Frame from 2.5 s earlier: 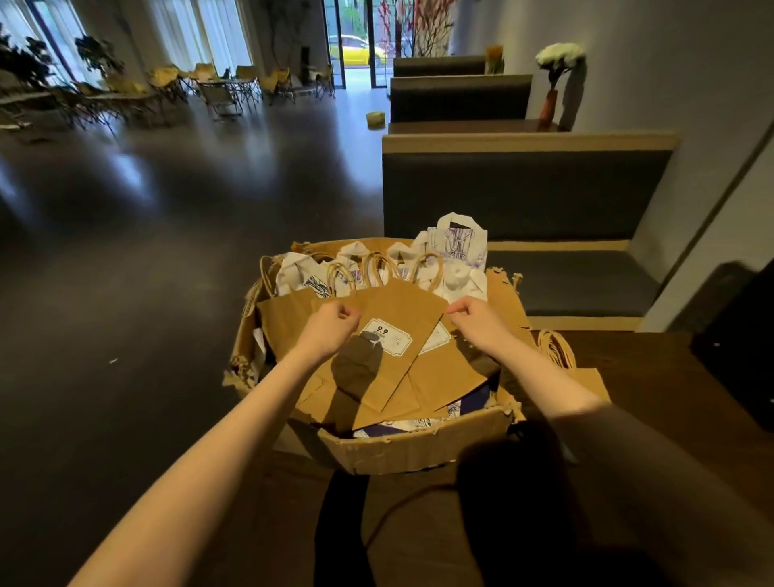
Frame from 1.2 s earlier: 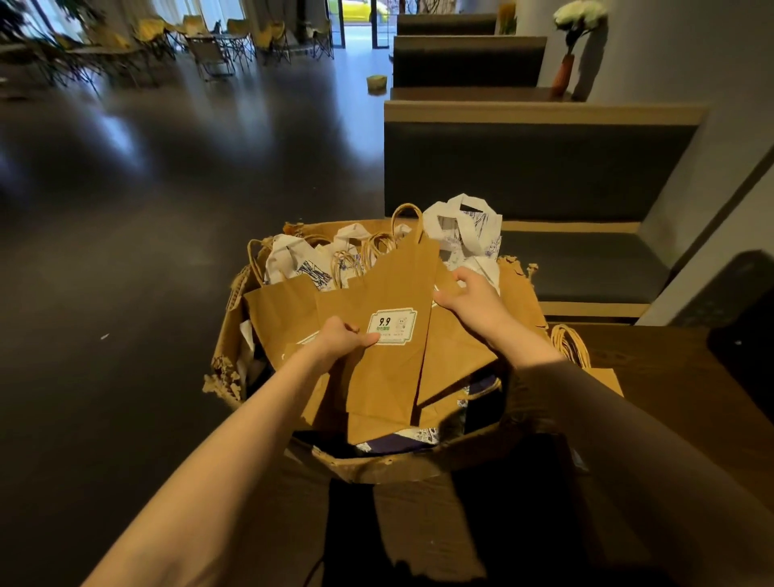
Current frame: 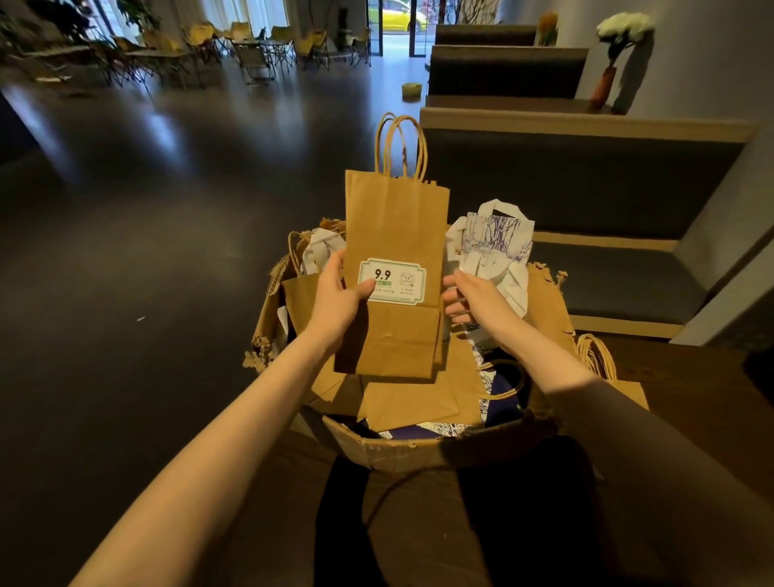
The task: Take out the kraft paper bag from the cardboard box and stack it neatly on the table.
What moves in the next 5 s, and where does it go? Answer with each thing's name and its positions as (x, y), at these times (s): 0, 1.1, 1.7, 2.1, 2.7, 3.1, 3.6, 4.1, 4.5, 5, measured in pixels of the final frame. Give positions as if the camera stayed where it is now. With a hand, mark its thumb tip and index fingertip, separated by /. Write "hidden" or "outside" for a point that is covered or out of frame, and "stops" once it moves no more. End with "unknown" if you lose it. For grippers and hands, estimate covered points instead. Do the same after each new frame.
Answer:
stack of kraft paper bags: (392, 276) (356, 288) (347, 271) (364, 269) (379, 254) (326, 181) (337, 180) (383, 275) (447, 279) (443, 247)
kraft paper bag: (457, 369) (437, 351) (480, 261) (557, 203) (510, 262) (495, 250) (490, 262) (565, 197) (500, 232) (474, 218)
left hand: (371, 279)/(361, 251) (335, 292)/(321, 267) (329, 275)/(312, 252) (346, 261)/(337, 242) (370, 239)/(362, 230) (360, 225)/(344, 212) (375, 225)/(372, 214) (364, 213)/(359, 228) (395, 221)/(402, 226) (389, 218)/(391, 213)
right hand: (452, 269)/(434, 282) (424, 369)/(435, 355) (501, 261)/(504, 242) (551, 221)/(548, 196) (520, 245)/(514, 231) (505, 263)/(500, 253) (493, 284)/(499, 276) (555, 229)/(562, 213) (511, 233)/(508, 214) (482, 244)/(493, 211)

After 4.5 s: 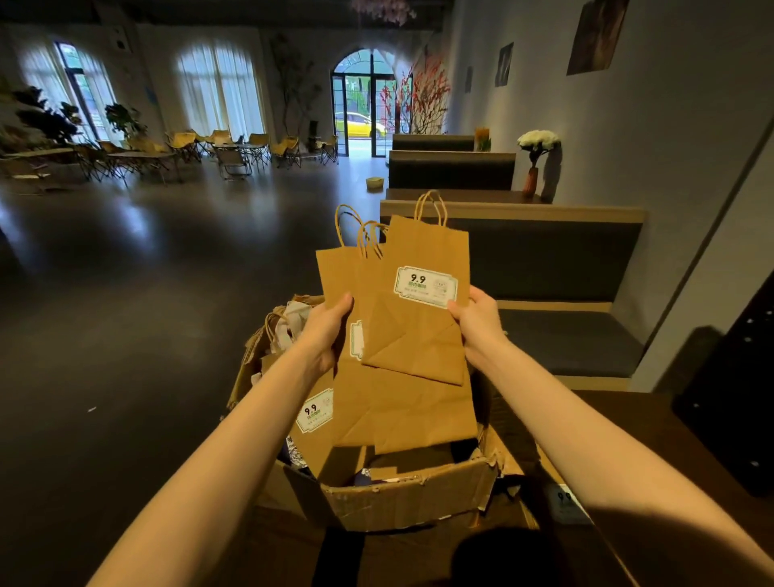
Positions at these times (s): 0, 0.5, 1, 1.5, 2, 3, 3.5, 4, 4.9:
stack of kraft paper bags: (399, 339) (395, 313) (387, 329) (402, 352) (427, 335) (442, 315) (414, 326) (454, 321) (472, 325)
kraft paper bag: (420, 297) (403, 292) hidden hidden hidden hidden hidden hidden hidden
kraft paper bag: (314, 411) (314, 411) (314, 411) (314, 411) (324, 408) (338, 360) (358, 296) hidden hidden
kraft paper bag: hidden hidden (397, 407) (397, 407) (397, 407) (397, 407) (397, 407) (397, 407) (411, 399)
left hand: (354, 294)/(361, 298) (349, 291)/(352, 288) (366, 315)/(357, 300) (388, 374)/(365, 332) (321, 387)/(312, 397) (303, 337)/(308, 332) (366, 317)/(365, 308) (386, 320)/(393, 327) (395, 400)/(363, 385)
right hand: (447, 299)/(445, 285) (427, 309)/(434, 283) (410, 337)/(423, 312) (420, 360)/(435, 328) (450, 339)/(452, 320) (468, 305)/(470, 285) (451, 309)/(442, 295) (480, 307)/(481, 291) (498, 315)/(499, 302)

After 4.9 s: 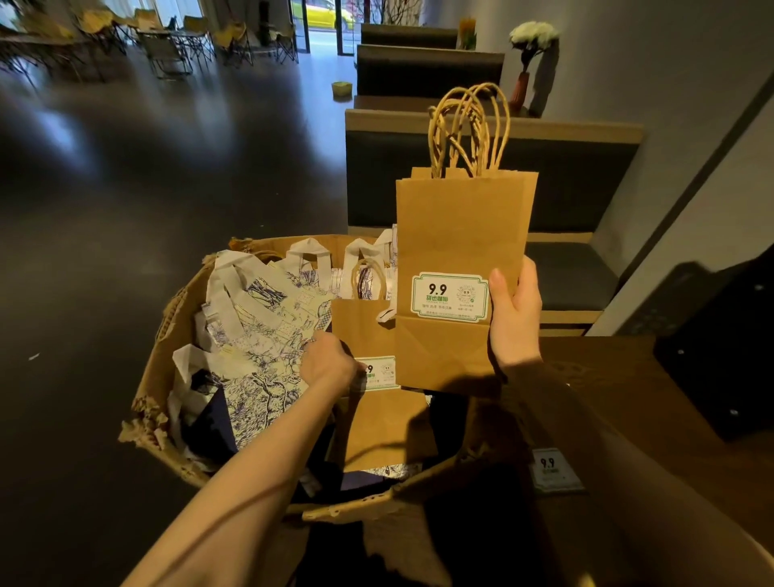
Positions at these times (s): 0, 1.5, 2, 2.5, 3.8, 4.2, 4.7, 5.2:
stack of kraft paper bags: (460, 284) (340, 310) (343, 304) (425, 281) (583, 437) (546, 453) (542, 460) (546, 460)
left hand: (363, 367)/(325, 349) (299, 302)/(281, 273) (312, 349)/(293, 312) (417, 305)/(390, 252) (600, 478)/(570, 464) (559, 485)/(519, 476) (545, 484)/(501, 461) (553, 483)/(512, 441)
right hand: (494, 272)/(496, 254) (357, 305)/(375, 295) (360, 347)/(383, 300) (463, 287)/(460, 263) (644, 414)/(634, 385) (591, 427)/(581, 398) (591, 490)/(597, 449) (584, 474)/(586, 399)

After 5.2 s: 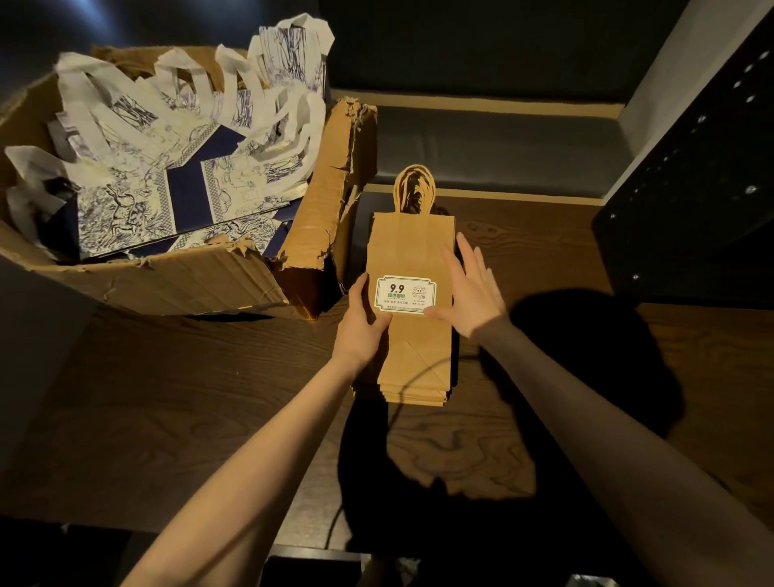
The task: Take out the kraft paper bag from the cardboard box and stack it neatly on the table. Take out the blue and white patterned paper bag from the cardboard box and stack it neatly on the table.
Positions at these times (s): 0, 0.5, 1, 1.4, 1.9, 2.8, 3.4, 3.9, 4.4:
stack of kraft paper bags: (410, 303) (408, 300) (409, 301) (413, 265) stops
stack of blue and white patterned bags: (163, 151) (163, 151) (163, 151) (163, 151) (163, 151) (198, 191) (135, 80) (120, 130) (111, 131)
blue and white patterned bag: hidden hidden hidden hidden hidden (202, 168) (202, 168) (231, 172) (190, 119)
left hand: (387, 312)/(362, 275) (389, 309)/(368, 271) (388, 291)/(373, 263) (377, 250)/(377, 258) (214, 122)/(221, 139) (205, 203)/(194, 168) (103, 70)/(104, 47) (87, 114)/(81, 89) (78, 116)/(78, 99)
right hand: (424, 309)/(446, 240) (417, 307)/(433, 233) (434, 264)/(453, 240) (427, 196)/(434, 202) (262, 90)/(277, 100) (260, 138)/(257, 144) (235, 64)/(226, 68) (239, 179)/(263, 135) (232, 113)/(216, 58)

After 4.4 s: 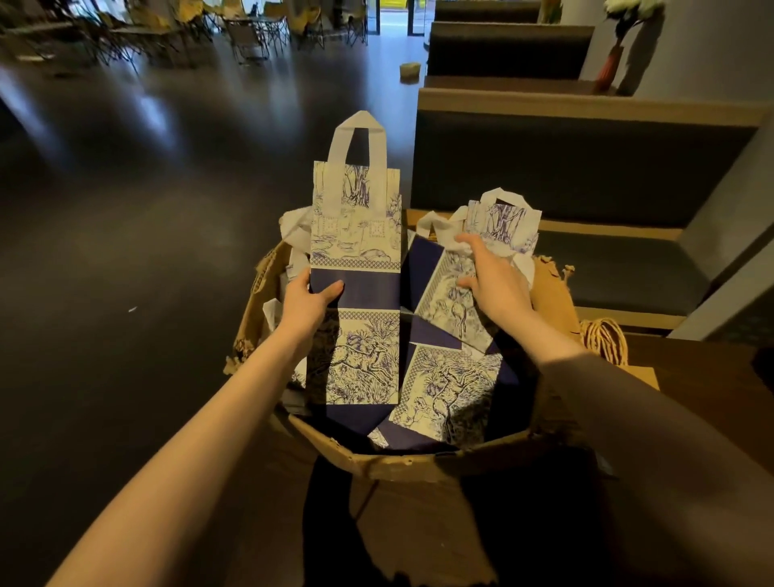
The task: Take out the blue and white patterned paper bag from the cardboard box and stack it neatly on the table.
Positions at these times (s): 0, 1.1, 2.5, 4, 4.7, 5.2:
stack of blue and white patterned bags: (356, 290) (372, 291) (471, 200) (498, 253) (486, 265) (485, 264)
blue and white patterned bag: (453, 290) (470, 366) (384, 158) hidden hidden hidden
blue and white patterned bag: hidden hidden (377, 391) (377, 391) (404, 332) (400, 312)
left hand: (340, 281)/(333, 264) (354, 281)/(351, 270) (393, 221)/(399, 211) (353, 308)/(350, 319) (397, 328)/(375, 307) (379, 307)/(371, 288)
right hand: (461, 276)/(459, 233) (434, 348)/(439, 335) (513, 246)/(512, 218) (542, 230)/(548, 203) (526, 240)/(532, 217) (523, 247)/(523, 231)

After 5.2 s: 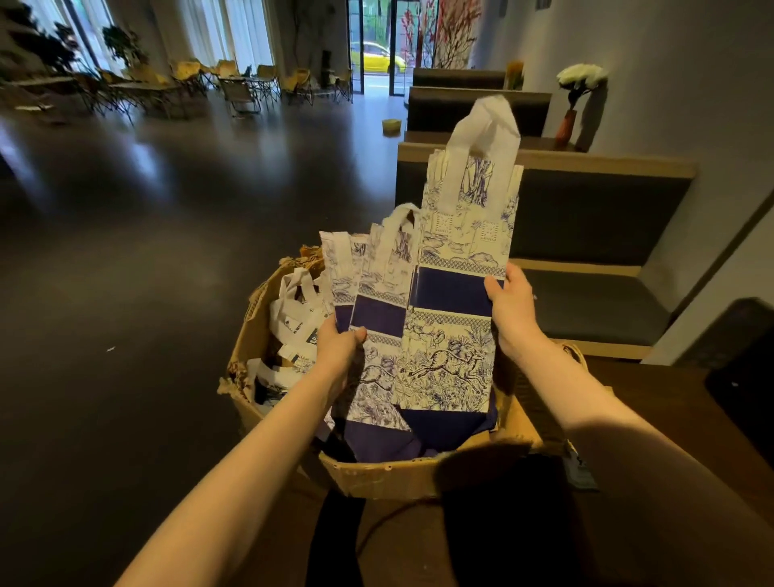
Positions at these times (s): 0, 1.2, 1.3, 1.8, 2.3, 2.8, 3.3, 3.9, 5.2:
stack of blue and white patterned bags: (455, 293) (393, 293) (390, 306) (400, 276) (399, 275) (391, 276) (393, 222) (514, 241) outside
left hand: (362, 333)/(355, 316) (374, 288)/(348, 255) (373, 279)/(332, 235) (369, 220)/(333, 152) (374, 259)/(347, 233) (369, 311)/(354, 291) (365, 265)/(350, 252) (485, 270)/(461, 261) outside
right hand: (486, 277)/(487, 264) (425, 270)/(441, 238) (416, 266)/(433, 234) (435, 217)/(450, 181) (412, 269)/(432, 255) (403, 315)/(403, 321) (420, 268)/(431, 249) (555, 278)/(542, 263) outside

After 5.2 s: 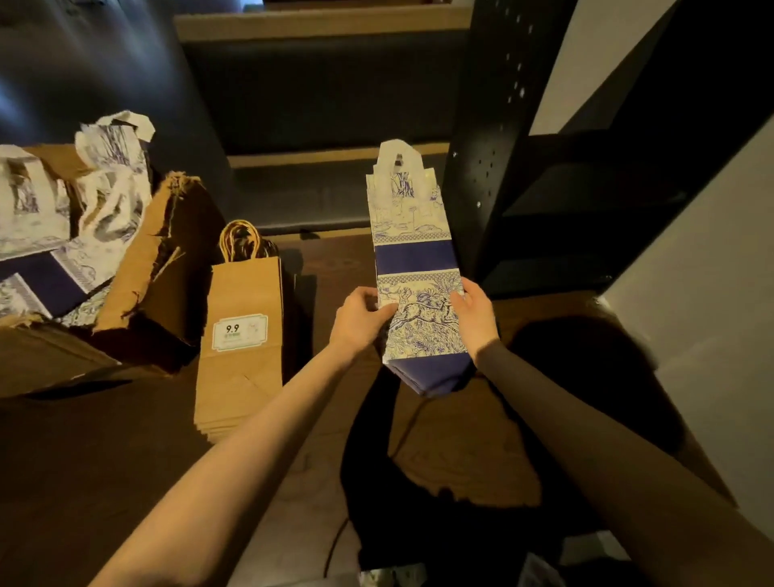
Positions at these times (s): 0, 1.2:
stack of blue and white patterned bags: (416, 272) (429, 341)
left hand: (399, 302)/(383, 297) (398, 348)/(404, 352)
right hand: (450, 295)/(446, 284) (458, 345)/(457, 337)

